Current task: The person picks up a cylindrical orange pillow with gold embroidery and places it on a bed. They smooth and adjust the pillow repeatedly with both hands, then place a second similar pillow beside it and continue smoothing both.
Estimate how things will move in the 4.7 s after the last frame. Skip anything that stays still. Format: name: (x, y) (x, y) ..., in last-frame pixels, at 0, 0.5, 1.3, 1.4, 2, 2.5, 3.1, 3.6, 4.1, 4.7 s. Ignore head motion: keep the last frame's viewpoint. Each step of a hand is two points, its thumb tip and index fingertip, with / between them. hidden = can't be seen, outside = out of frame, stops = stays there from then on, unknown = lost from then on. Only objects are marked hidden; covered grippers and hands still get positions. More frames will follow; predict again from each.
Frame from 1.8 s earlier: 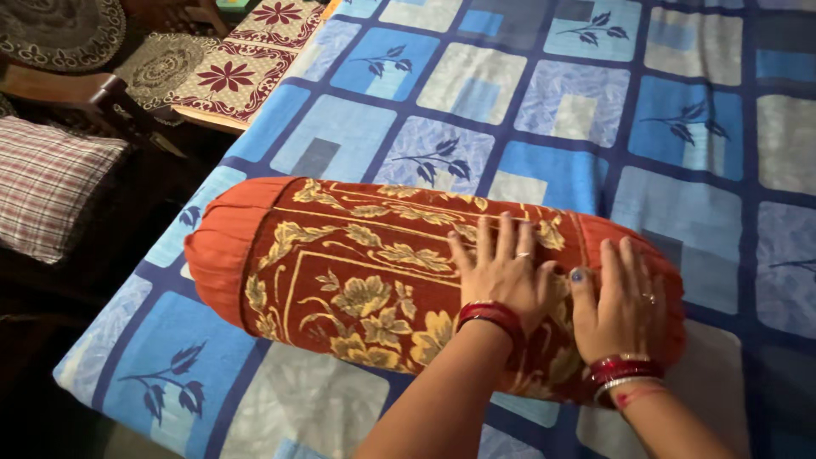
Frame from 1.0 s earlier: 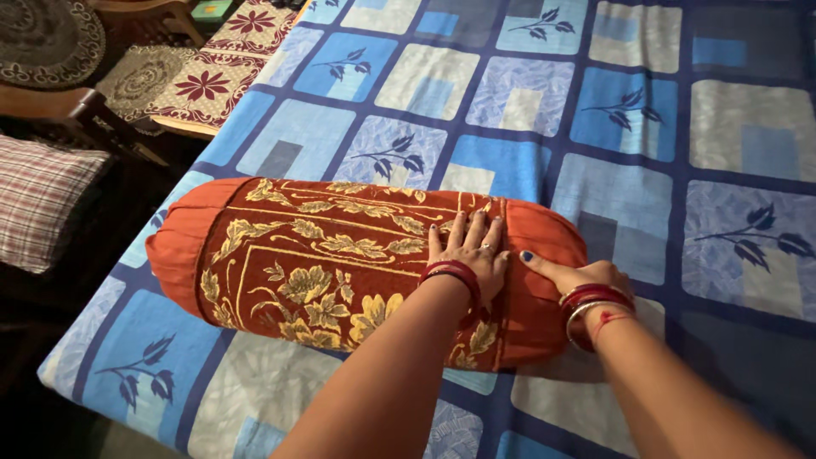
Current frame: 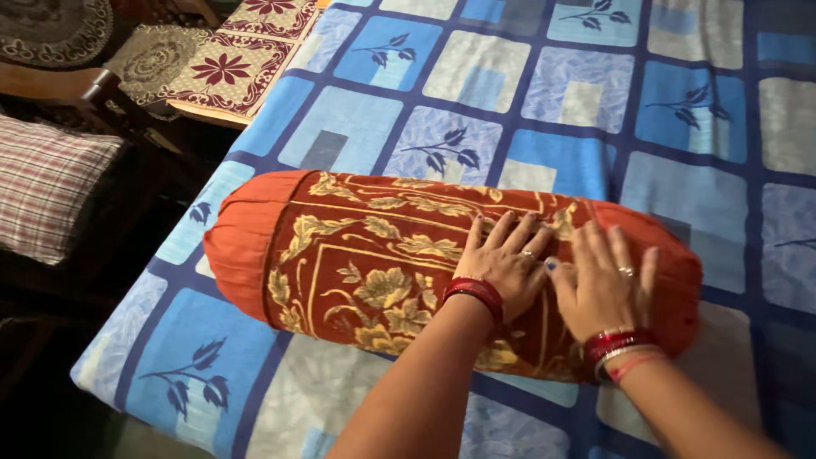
orange bolster pillow with gold embroidery: (449, 274) (508, 292) (484, 305) (477, 307) (469, 315) (459, 313) (475, 305) (460, 301) (467, 294) (469, 291)
left hand: (539, 267)/(543, 224) (504, 254)/(497, 214) (358, 222)/(342, 217) (347, 222)/(336, 227) (305, 258)/(311, 276) (311, 257)/(315, 282) (329, 254)/(348, 252) (324, 238)/(334, 261) (318, 257)/(325, 265) (331, 255)/(335, 257)
right hand: (548, 265)/(573, 225) (506, 245)/(528, 206) (395, 250)/(390, 218) (379, 265)/(376, 224) (362, 296)/(348, 244) (358, 299)/(337, 253) (347, 284)/(341, 237) (338, 278)/(342, 228) (359, 272)/(359, 238) (359, 274)/(359, 238)

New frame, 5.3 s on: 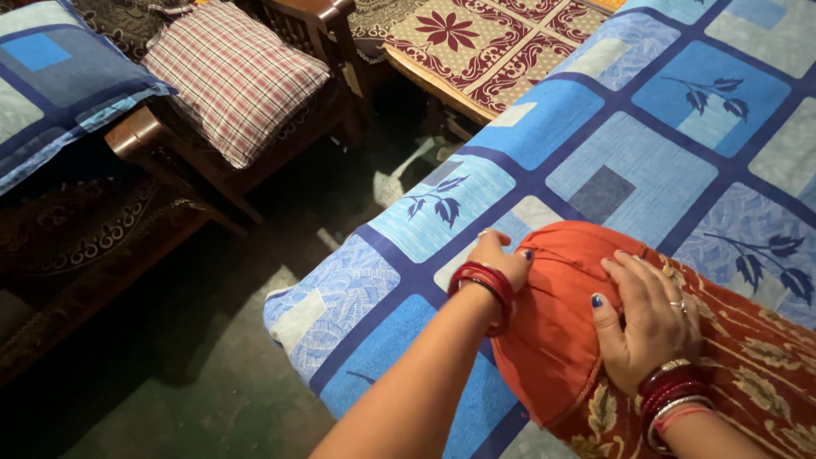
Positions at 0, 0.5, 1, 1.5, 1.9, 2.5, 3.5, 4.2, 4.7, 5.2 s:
orange bolster pillow with gold embroidery: (729, 393) (726, 397) (722, 410) (681, 402) (662, 385) (685, 445) (730, 362) (718, 376) (745, 365) (741, 361)
left hand: (527, 254)/(508, 251) (589, 250)/(570, 220) (592, 263)/(574, 245) (674, 283)/(627, 259) (685, 304)/(642, 261) (719, 321)/(661, 314) (762, 307)/(736, 250) (773, 277)/(678, 278) (813, 300)/(721, 273) (782, 300)/(733, 246)
right hand: (599, 304)/(610, 265) (598, 304)/(608, 265) (614, 327)/(628, 280) (705, 336)/(721, 311) (698, 331)/(733, 313) (733, 347)/(757, 371) (774, 304)/(798, 264) outside outside outside

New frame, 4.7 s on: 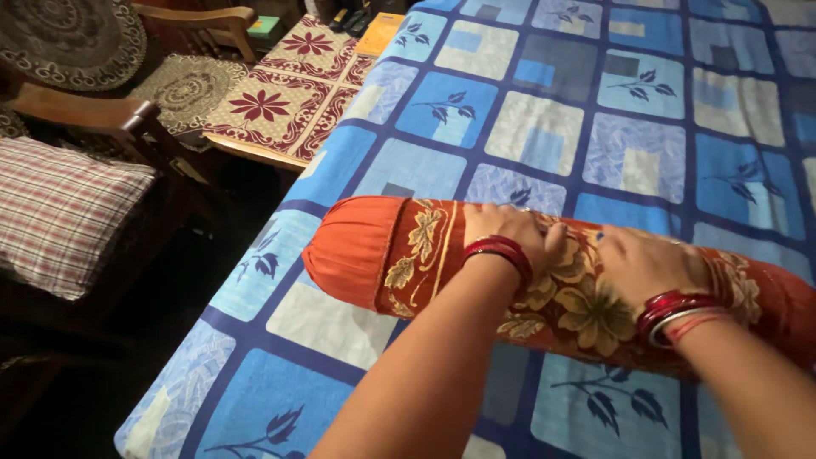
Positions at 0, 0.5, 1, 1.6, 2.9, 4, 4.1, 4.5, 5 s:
orange bolster pillow with gold embroidery: (555, 287) (556, 285) (563, 288) (588, 296) (554, 318) (544, 300) (544, 301) (542, 296) (551, 282)
left hand: (561, 227)/(518, 228) (552, 233)/(519, 207) (556, 241)/(532, 207) (580, 247)/(556, 217) (566, 251)/(534, 217) (516, 231)/(491, 206) (516, 237)/(491, 209) (520, 242)/(492, 205) (518, 257)/(488, 215)
right hand: (606, 235)/(605, 227) (596, 242)/(598, 230) (596, 247)/(602, 216) (605, 264)/(597, 236) (562, 288)/(562, 246) (540, 265)/(547, 235) (544, 265)/(553, 234) (539, 279)/(545, 241) (574, 280)/(608, 241)

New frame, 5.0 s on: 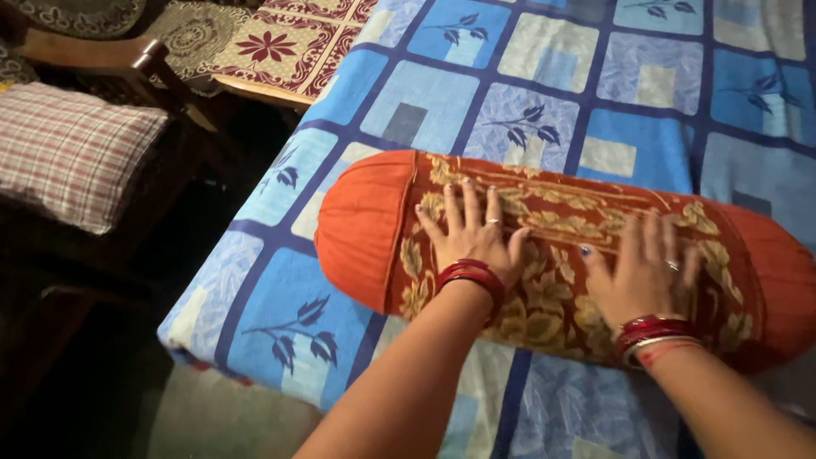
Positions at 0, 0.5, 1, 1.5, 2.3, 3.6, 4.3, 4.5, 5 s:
orange bolster pillow with gold embroidery: (561, 258) (561, 257) (553, 282) (547, 315) (563, 326) (558, 328) (598, 185) (572, 194) (542, 181)
left hand: (526, 231)/(492, 186) (521, 257)/(492, 207) (530, 245)/(500, 196) (521, 219)/(492, 212) (501, 218)/(497, 213) (523, 240)/(517, 219) (529, 86)/(529, 72) (516, 93)/(520, 75) (531, 131)/(507, 89)
right hand: (586, 254)/(623, 212) (597, 269)/(632, 220) (557, 260)/(583, 220) (558, 248)/(579, 217) (580, 244)/(603, 229) (632, 255)/(636, 252) (653, 102)/(652, 96) (634, 105)/(636, 112) (569, 172)/(583, 129)

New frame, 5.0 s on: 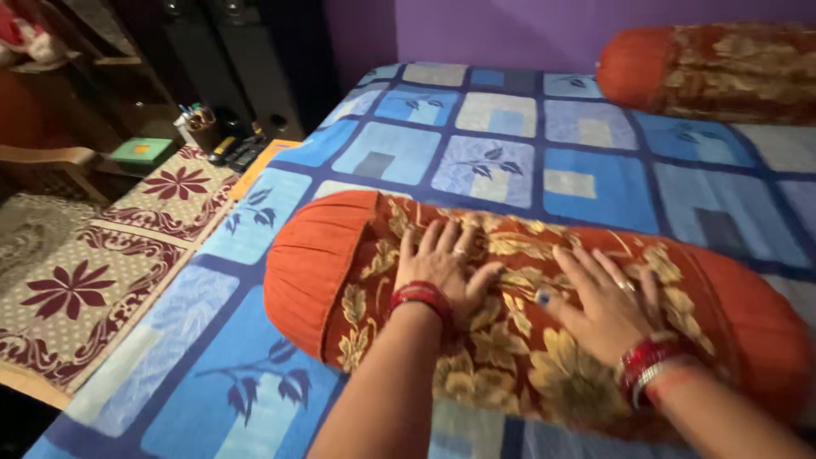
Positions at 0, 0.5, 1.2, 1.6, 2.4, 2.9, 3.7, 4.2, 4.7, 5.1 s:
orange bolster pillow with gold embroidery: (523, 316) (509, 338) (509, 339) (517, 338) (542, 337) (558, 231) (547, 242) (514, 248) (508, 247) (515, 255)
left hand: (502, 265)/(470, 216) (490, 281)/(485, 258) (501, 295)/(491, 280) (512, 288)/(500, 261) (496, 266)/(503, 237) (540, 230)/(515, 185) (535, 207)/(525, 174) (516, 190)/(517, 153) (516, 194)/(503, 173) (534, 192)/(510, 182)
right hand: (551, 301)/(560, 251) (528, 311)/(536, 274) (536, 316)/(543, 282) (538, 307)/(545, 273) (552, 257)/(559, 259) (558, 258)/(562, 205) (550, 228)/(559, 190) (536, 217)/(538, 186) (536, 211)/(555, 180) (539, 220)/(558, 206)

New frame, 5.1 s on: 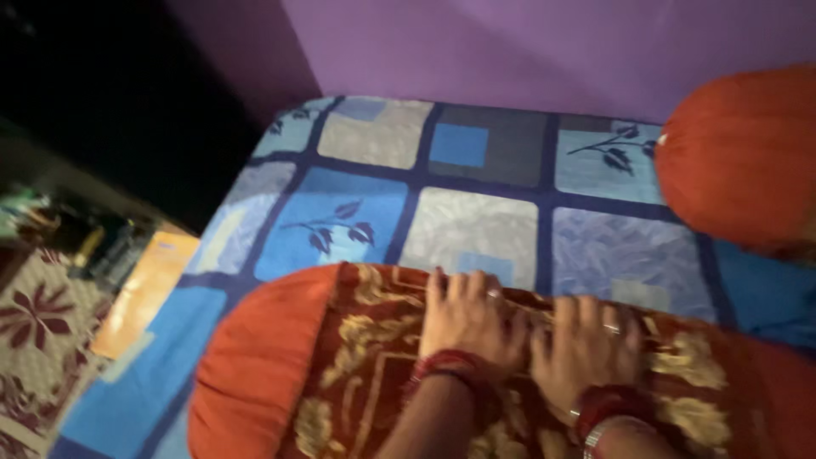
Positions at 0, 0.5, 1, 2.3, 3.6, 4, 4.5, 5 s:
orange bolster pillow with gold embroidery: (510, 395) (524, 389) (512, 389) (469, 132) (479, 141) (488, 142) (483, 132) (474, 130)
left hand: (530, 308)/(493, 277) (523, 304)/(504, 287) (493, 288)/(502, 265) (510, 192)/(528, 98) (490, 184)/(496, 121) (492, 227)/(498, 130) (486, 182)/(487, 158) (456, 183)/(452, 175)
right hand: (537, 329)/(560, 304) (558, 314)/(573, 290) (567, 284)/(576, 287) (543, 224)/(569, 140) (537, 242)/(574, 125) (545, 237)/(579, 121) (574, 221)/(567, 176) (577, 195)/(583, 195)

